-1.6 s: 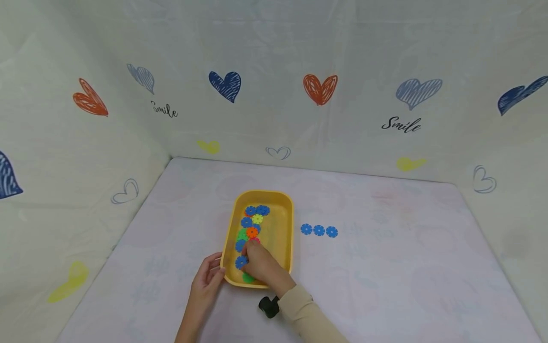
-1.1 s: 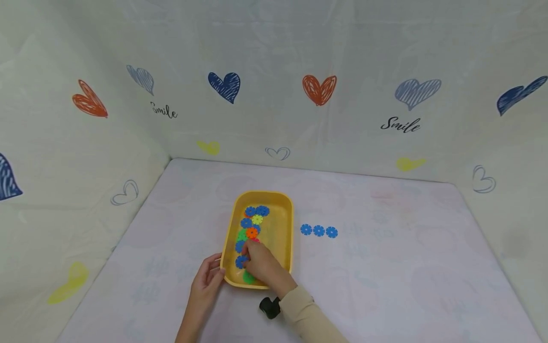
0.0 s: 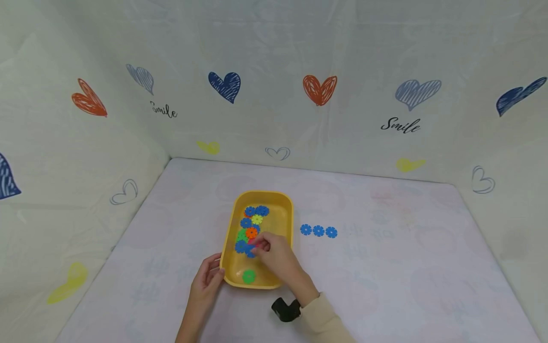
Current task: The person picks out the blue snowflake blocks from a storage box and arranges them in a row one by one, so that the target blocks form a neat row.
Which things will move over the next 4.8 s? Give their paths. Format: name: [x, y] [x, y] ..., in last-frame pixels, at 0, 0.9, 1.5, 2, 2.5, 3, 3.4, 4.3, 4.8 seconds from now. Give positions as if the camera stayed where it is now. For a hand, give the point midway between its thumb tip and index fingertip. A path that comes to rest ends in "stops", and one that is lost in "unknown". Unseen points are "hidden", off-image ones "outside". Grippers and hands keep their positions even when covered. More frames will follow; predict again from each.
blue snowflake block: [250, 251] [298, 238] [328, 234] [343, 235] stops
right hand: [248, 252] [300, 239] [330, 235] [347, 234] [351, 235] [348, 233] [347, 233] [346, 232] [345, 226]

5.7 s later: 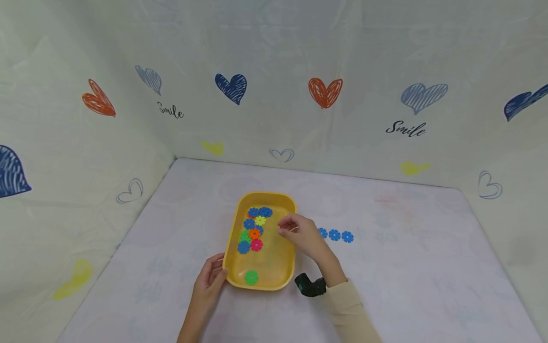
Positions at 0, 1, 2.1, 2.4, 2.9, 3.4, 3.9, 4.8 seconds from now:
blue snowflake block: [244, 248] [244, 248] [244, 249] [244, 249] [244, 249] [247, 248] [254, 236] [301, 226]
right hand: [275, 230] [240, 245] [240, 250] [240, 250] [241, 249] [244, 249] [252, 235] [302, 226]

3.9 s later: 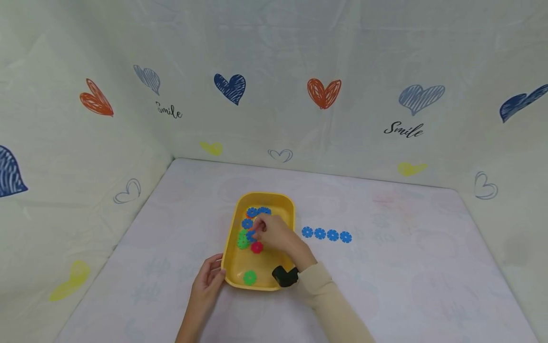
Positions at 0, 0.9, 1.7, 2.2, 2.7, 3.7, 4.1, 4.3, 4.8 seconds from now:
blue snowflake block: [253, 236] [300, 226] [338, 231] [355, 235] [361, 238] stops
right hand: [250, 235] [301, 226] [342, 231] [359, 236] [366, 239] [363, 240] stops

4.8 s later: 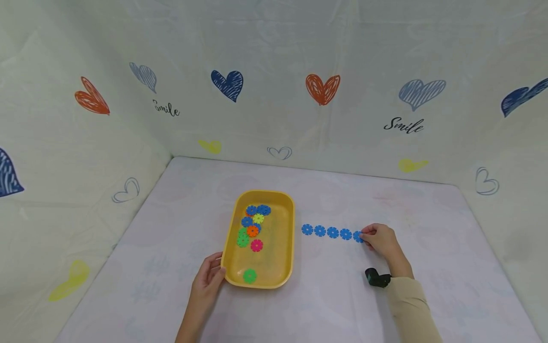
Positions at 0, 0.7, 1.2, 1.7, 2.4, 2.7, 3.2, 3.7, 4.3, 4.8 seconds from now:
blue snowflake block: [257, 227] [257, 227] [257, 227] [257, 227] [257, 227] [257, 227] [257, 227] [258, 231] [256, 232] [253, 237]
right hand: [362, 238] [363, 235] [346, 218] [300, 213] [258, 224] [254, 227] [251, 233] [250, 238] stops

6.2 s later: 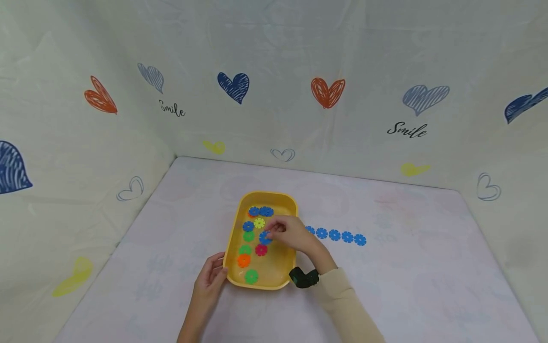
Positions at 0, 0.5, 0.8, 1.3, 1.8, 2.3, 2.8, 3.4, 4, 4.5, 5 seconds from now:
blue snowflake block: [265, 237] [295, 233] [317, 231] [346, 234] [363, 238] [374, 241] stops
right hand: [263, 236] [294, 230] [318, 229] [348, 233] [368, 237] [379, 241] stops

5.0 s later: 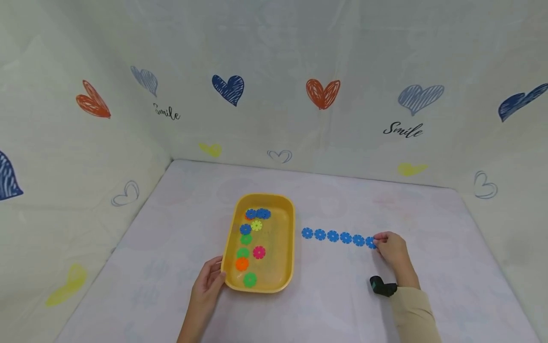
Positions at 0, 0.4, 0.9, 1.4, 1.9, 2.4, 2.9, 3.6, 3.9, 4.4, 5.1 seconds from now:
right hand: [376, 244] [376, 239] [335, 212] [282, 212] [252, 224] [243, 227] [240, 231] [239, 235] [239, 236] [241, 234] [253, 225]

